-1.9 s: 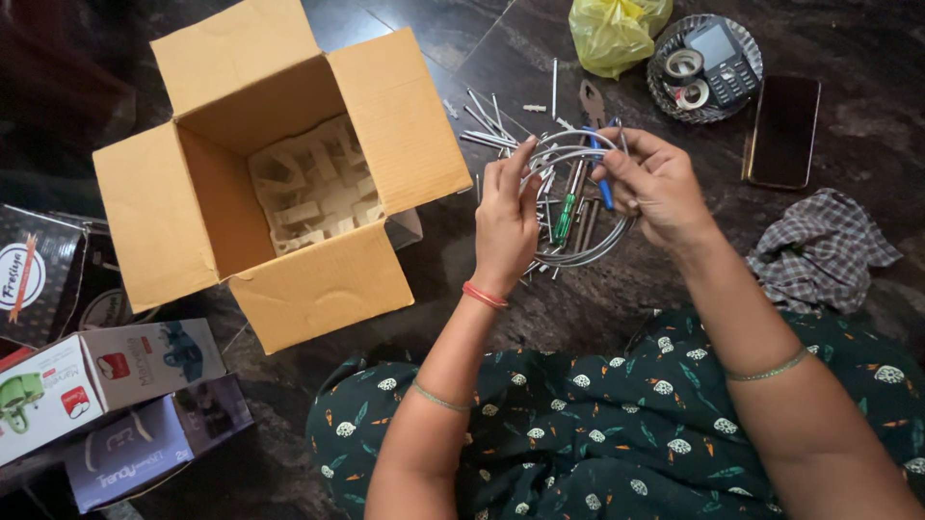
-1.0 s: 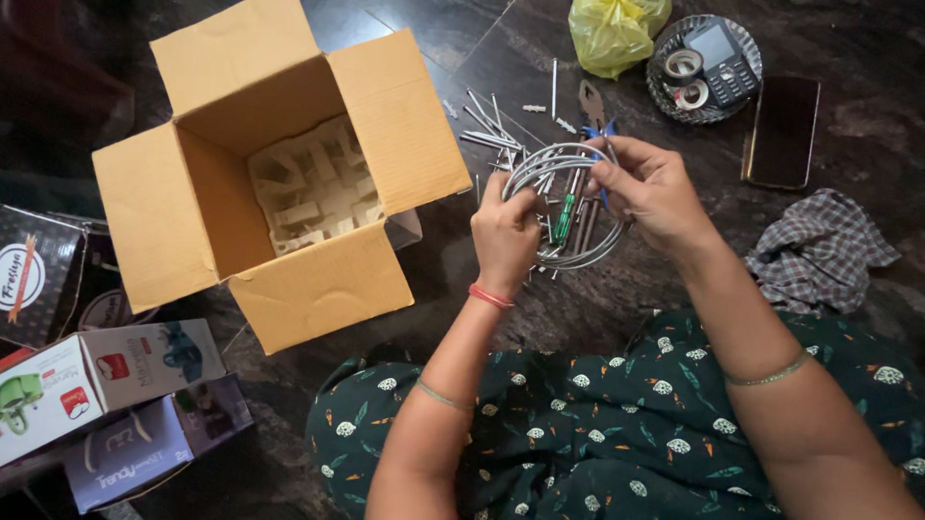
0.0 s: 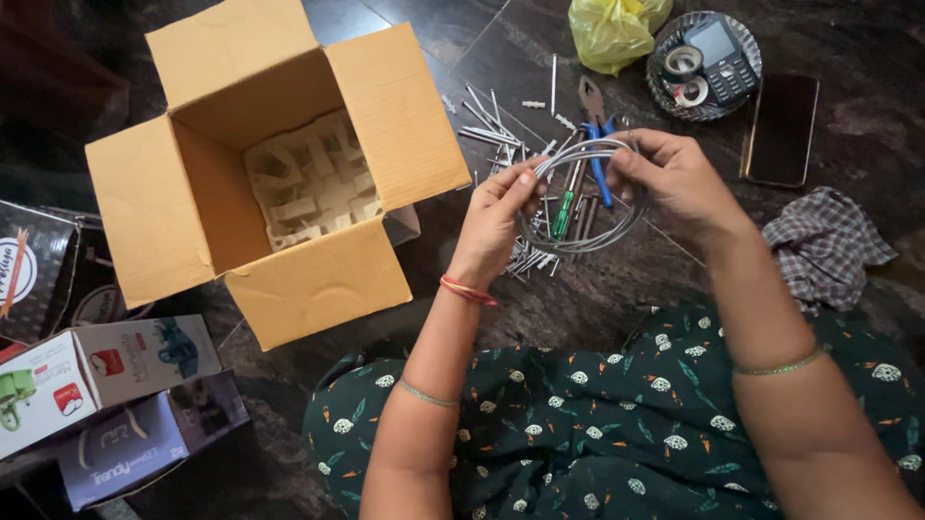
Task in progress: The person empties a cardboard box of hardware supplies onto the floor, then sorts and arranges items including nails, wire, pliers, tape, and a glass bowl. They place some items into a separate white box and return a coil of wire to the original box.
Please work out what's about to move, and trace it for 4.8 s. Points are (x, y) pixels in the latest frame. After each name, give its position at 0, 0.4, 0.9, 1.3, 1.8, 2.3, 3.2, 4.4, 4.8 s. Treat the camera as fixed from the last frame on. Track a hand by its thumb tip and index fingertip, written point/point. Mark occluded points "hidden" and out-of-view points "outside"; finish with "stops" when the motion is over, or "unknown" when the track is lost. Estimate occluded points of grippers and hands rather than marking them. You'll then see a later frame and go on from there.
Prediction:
coil of steel wire: (581, 195) (587, 171) (570, 187) (588, 185) (586, 178) (595, 175) (584, 199) (528, 179) (322, 159)
left hand: (529, 177)/(545, 163) (506, 165)/(532, 160) (511, 160)/(523, 181) (524, 168)/(535, 160) (524, 171)/(531, 155) (513, 164)/(535, 141) (516, 172)/(494, 132) (492, 160)/(482, 142) (247, 186)/(226, 164)
right hand: (620, 153)/(605, 150) (640, 134)/(631, 150) (633, 149)/(611, 169) (624, 171)/(614, 175) (660, 122)/(629, 151) (679, 109)/(650, 148) (639, 132)/(632, 164) (606, 139)/(579, 172) (385, 130)/(380, 149)

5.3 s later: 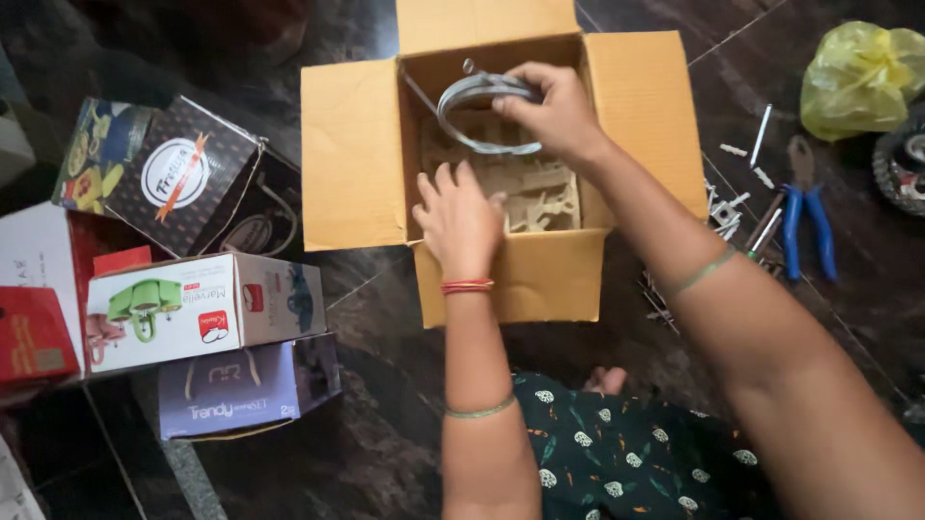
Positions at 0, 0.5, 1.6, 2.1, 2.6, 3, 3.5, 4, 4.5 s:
open brown cardboard box: (499, 144) (499, 144) (499, 144) (501, 141) (503, 150) (501, 148) (483, 156) stops
blue-handled pliers: (804, 195) (804, 195) (804, 195) (804, 195) (804, 195) (804, 195) (804, 195) (804, 195) (832, 213)
pile of steel nails: (720, 224) (720, 224) (720, 224) (720, 224) (720, 224) (720, 224) (720, 224) (720, 224) (744, 266)
left hand: (497, 200)/(459, 162) (504, 213)/(476, 171) (510, 198)/(476, 163) (497, 182)/(469, 156) (528, 206)/(496, 182) (515, 196)/(496, 179) (730, 265)/(731, 226) (739, 319)/(739, 265) (771, 310)/(714, 255)
right hand: (497, 103)/(496, 90) (507, 78)/(507, 67) (518, 85)/(514, 59) (572, 119)/(562, 113) (614, 181)/(620, 142) (622, 189)/(633, 154) (803, 255)/(793, 231) (780, 295)/(784, 259) (800, 301)/(811, 273)

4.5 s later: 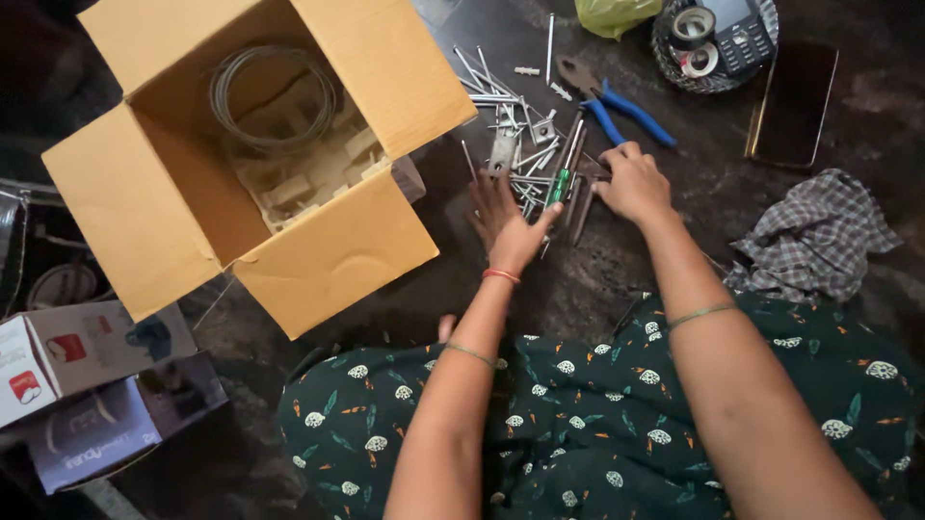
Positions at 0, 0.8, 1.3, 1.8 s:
green-handled screwdriver: (562, 179) (583, 187) (579, 186) hidden
pile of steel nails: (526, 170) (538, 173) (551, 169) (538, 178)
left hand: (559, 207)/(500, 167) (541, 203)/(492, 180) (557, 180)/(518, 155) (547, 183)/(511, 152)
right hand: (593, 191)/(600, 162) (589, 190)/(596, 150) (582, 168)/(582, 141) (528, 159)/(540, 114)

